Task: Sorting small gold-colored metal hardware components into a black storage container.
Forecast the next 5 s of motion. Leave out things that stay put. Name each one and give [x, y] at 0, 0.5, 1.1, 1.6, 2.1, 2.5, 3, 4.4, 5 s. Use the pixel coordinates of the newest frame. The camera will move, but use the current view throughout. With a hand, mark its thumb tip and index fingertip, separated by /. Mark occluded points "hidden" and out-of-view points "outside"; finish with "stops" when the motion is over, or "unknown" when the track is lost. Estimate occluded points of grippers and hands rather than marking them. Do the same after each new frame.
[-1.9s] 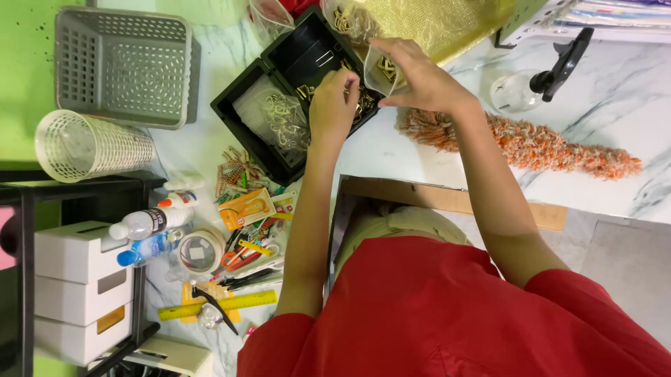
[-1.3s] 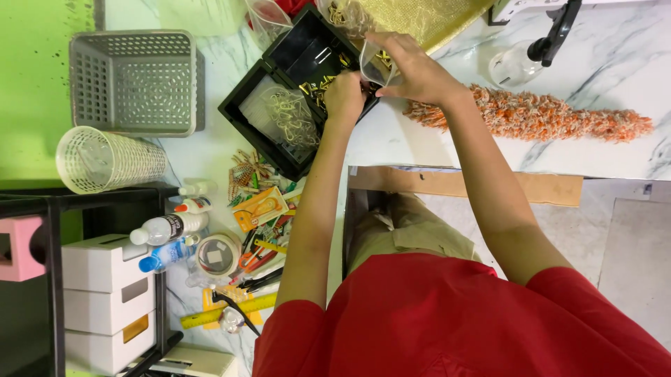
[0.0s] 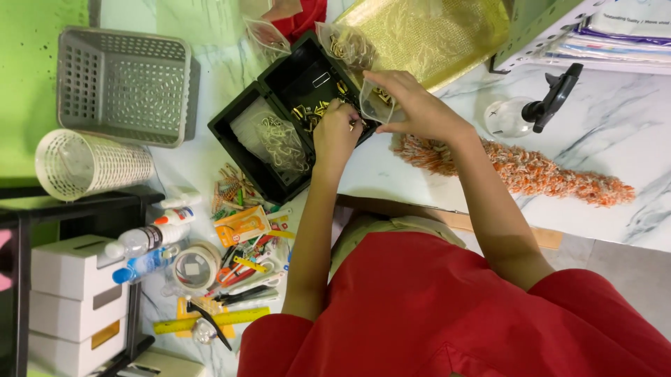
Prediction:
clear zip bag of small gold clips: [377, 102] [373, 95] [366, 90] [362, 91] [368, 94] [360, 90] [360, 93] [336, 94] [336, 94]
left hand: [358, 122]/[354, 120] [367, 96]/[364, 88] [328, 89]/[326, 82] [344, 101]/[343, 98] [362, 95]/[359, 89] [322, 99]/[323, 92] [331, 114]/[333, 113] [258, 63]/[255, 60] [278, 113]/[276, 109]
right hand: [376, 138]/[364, 75] [372, 131]/[360, 71] [365, 132]/[359, 67] [363, 130]/[357, 66] [366, 132]/[357, 68] [361, 130]/[353, 65] [360, 132]/[353, 67] [283, 82]/[282, 75] [328, 124]/[312, 112]

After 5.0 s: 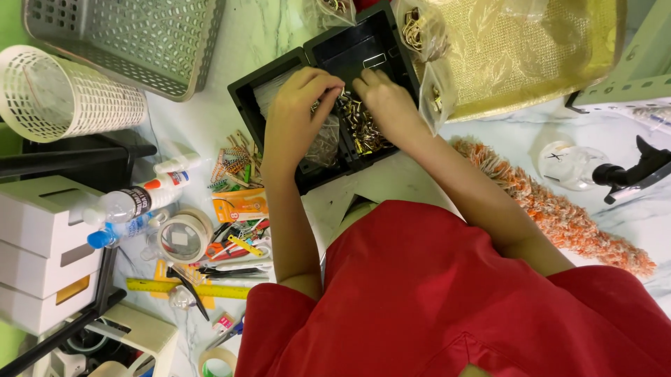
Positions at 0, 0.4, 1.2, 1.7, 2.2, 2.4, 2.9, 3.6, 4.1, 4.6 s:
clear zip bag full of gold rings: [421, 29] [421, 29] [421, 29] [422, 20] [438, 16] [438, 16] [438, 16] [438, 16] [430, 7] outside
left hand: [337, 91]/[335, 84] [337, 100]/[336, 91] [343, 101]/[340, 91] [408, 14]/outside [398, 37]/[399, 28] [379, 108]/[380, 100] [381, 121]/[386, 114] [414, 40]/[408, 35] [408, 27]/[410, 8] [392, 103]/[396, 104]
right hand: [377, 102]/[360, 85] [373, 119]/[365, 113] [369, 121]/[376, 113] [428, 28]/[430, 5] [429, 51]/[428, 42] [411, 130]/[403, 121] [415, 147]/[409, 140] [434, 84]/[435, 78] [423, 52]/outside [416, 33]/outside

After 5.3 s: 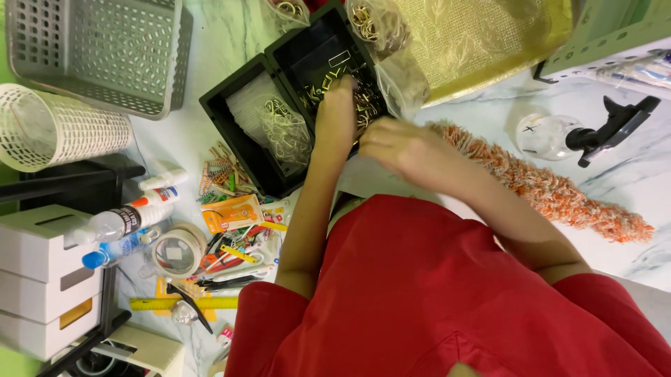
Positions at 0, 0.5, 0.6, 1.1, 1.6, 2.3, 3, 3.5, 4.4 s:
left hand: [344, 99]/[351, 83] [345, 90]/[350, 82] [342, 88]/[347, 79] [333, 83]/[334, 75] [341, 76]/[342, 69] [360, 86]/[354, 72] [364, 40]/[356, 11] [348, 104]/[352, 86] [350, 108]/[348, 87]
right hand: [375, 156]/[362, 150] [356, 142]/[350, 126] [356, 146]/[348, 131] [362, 133]/[345, 113] [368, 119]/[357, 106] [385, 65]/[383, 60] [395, 44]/[389, 40] [378, 131]/[366, 119] [394, 138]/[381, 45]

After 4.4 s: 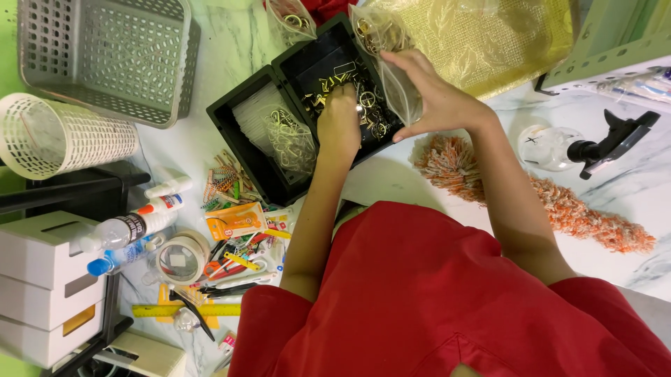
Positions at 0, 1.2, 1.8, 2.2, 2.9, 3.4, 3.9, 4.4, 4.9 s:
clear zip bag of small gold clips: [401, 90] [411, 92] [410, 93] [410, 91] [412, 94] [414, 92] [415, 93] [420, 93] [411, 94]
left hand: [351, 114]/[349, 95] [377, 91]/[374, 87] [357, 126]/[360, 116] [357, 128]/[362, 120] [386, 98]/[383, 84] [372, 92]/[369, 80] [368, 133]/[367, 127] [406, 107]/[406, 84] [358, 123]/[363, 116]
right hand: [395, 144]/[382, 53] [409, 139]/[394, 59] [406, 139]/[391, 63] stops

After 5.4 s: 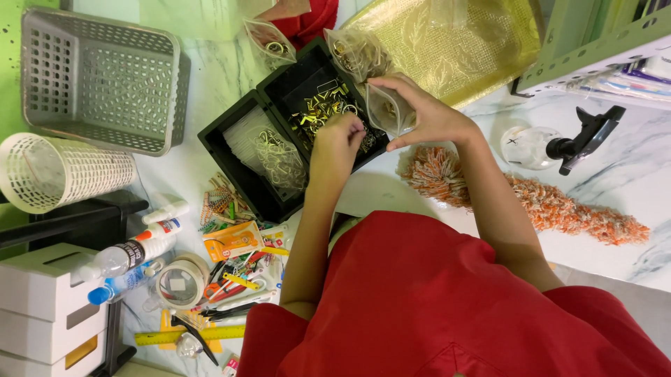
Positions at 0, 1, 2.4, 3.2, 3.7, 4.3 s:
left hand: [362, 134]/[358, 127] [347, 144]/[353, 143] [348, 121]/[347, 103] [377, 114]/[375, 92] [354, 146]/[357, 133] [360, 122]/[357, 118]

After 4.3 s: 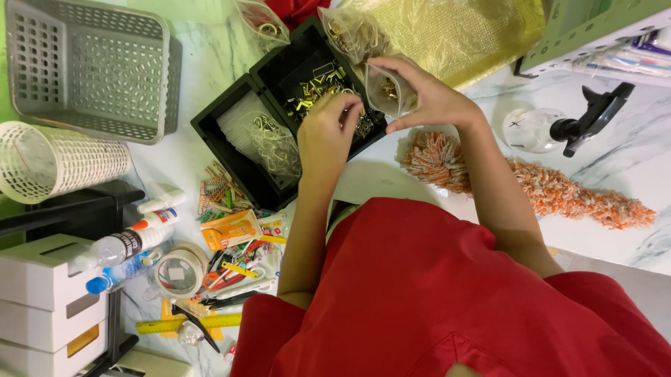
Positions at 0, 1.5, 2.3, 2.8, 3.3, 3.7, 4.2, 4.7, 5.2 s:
left hand: [358, 106]/[355, 103] [341, 118]/[341, 113] [364, 95]/[362, 88] [342, 127]/[346, 124] [342, 129]/[349, 122] [347, 128]/[350, 127] [345, 132]/[349, 128] [343, 130]/[349, 119] [369, 100]/[363, 90]

